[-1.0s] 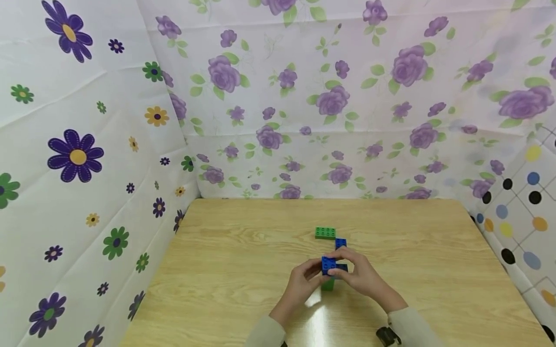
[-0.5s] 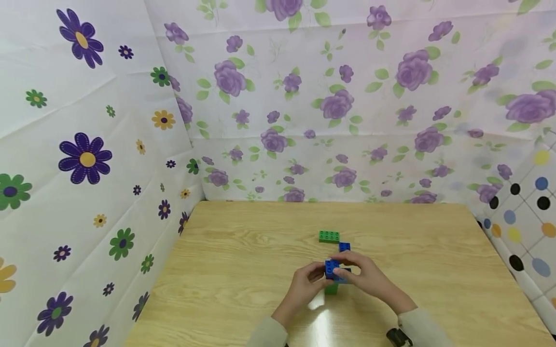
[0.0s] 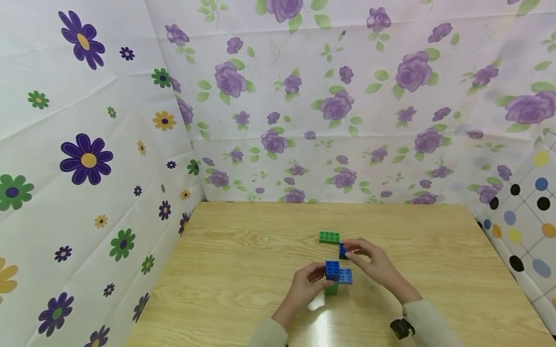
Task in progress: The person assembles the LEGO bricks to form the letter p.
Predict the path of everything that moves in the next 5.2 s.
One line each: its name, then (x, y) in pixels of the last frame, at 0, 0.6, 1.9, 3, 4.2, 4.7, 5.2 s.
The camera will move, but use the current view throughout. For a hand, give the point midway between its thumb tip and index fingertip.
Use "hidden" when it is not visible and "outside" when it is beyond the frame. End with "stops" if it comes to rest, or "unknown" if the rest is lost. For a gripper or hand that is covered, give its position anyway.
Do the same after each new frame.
dark blue square LEGO brick: (344, 251) (344, 251) (345, 251) (348, 250) (352, 250) (354, 255) (354, 264)
right hand: (340, 246) (344, 240) (340, 247) (343, 246) (348, 244) (350, 249) (349, 257)

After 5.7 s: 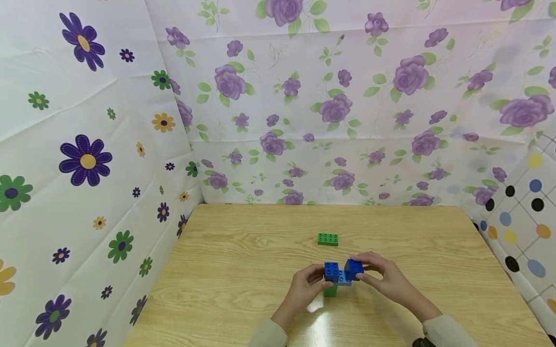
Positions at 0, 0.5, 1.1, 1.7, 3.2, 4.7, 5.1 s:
right hand: (349, 263) (348, 266) (344, 268) (343, 266) (336, 231) (328, 235) (334, 235)

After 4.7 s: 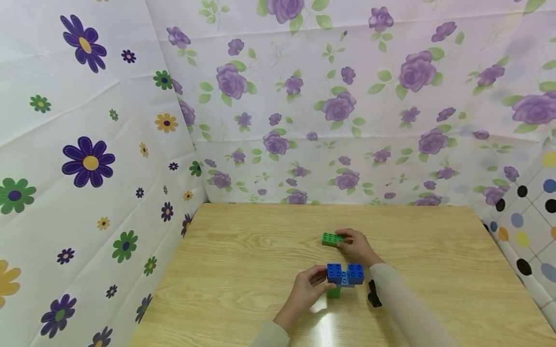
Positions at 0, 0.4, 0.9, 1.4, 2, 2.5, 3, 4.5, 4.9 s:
green 2x4 LEGO brick: (333, 239) (340, 239) (347, 237) (349, 240) (349, 239) (343, 243) (339, 253) (342, 266) (342, 268)
right hand: (332, 236) (338, 235) (344, 235) (347, 237) (348, 238) (344, 241) (341, 251) (342, 265) (341, 268)

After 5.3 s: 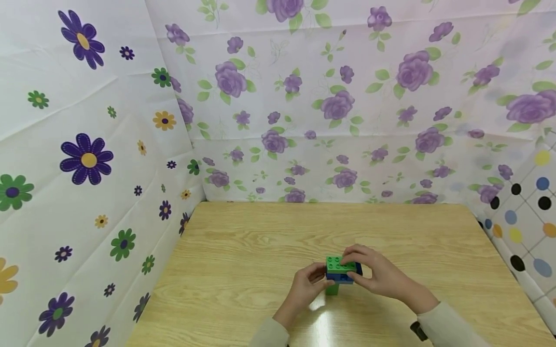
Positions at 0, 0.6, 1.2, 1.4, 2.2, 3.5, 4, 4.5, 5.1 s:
dark blue square LEGO brick: (356, 271) (357, 270) (357, 273) (357, 272) (357, 271) (356, 272) (356, 273) (353, 267) (348, 260)
green 2x4 LEGO brick: (341, 264) (341, 264) (341, 265) (341, 265) (341, 265) (341, 264) (341, 265) (339, 257) (335, 248)
left hand: (328, 270) (328, 270) (328, 270) (329, 270) (328, 270) (328, 270) (326, 271) (323, 266) (319, 261)
right hand: (339, 268) (340, 267) (339, 266) (337, 262) (336, 263) (355, 262) (355, 264) (354, 259) (350, 253)

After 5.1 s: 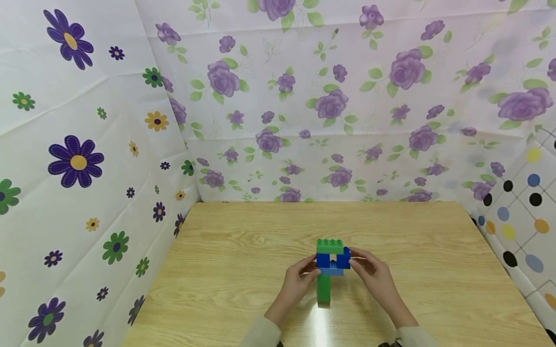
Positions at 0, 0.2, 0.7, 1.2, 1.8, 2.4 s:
right hand: (345, 252) (344, 251) (340, 250) (337, 252) (336, 255) (335, 258)

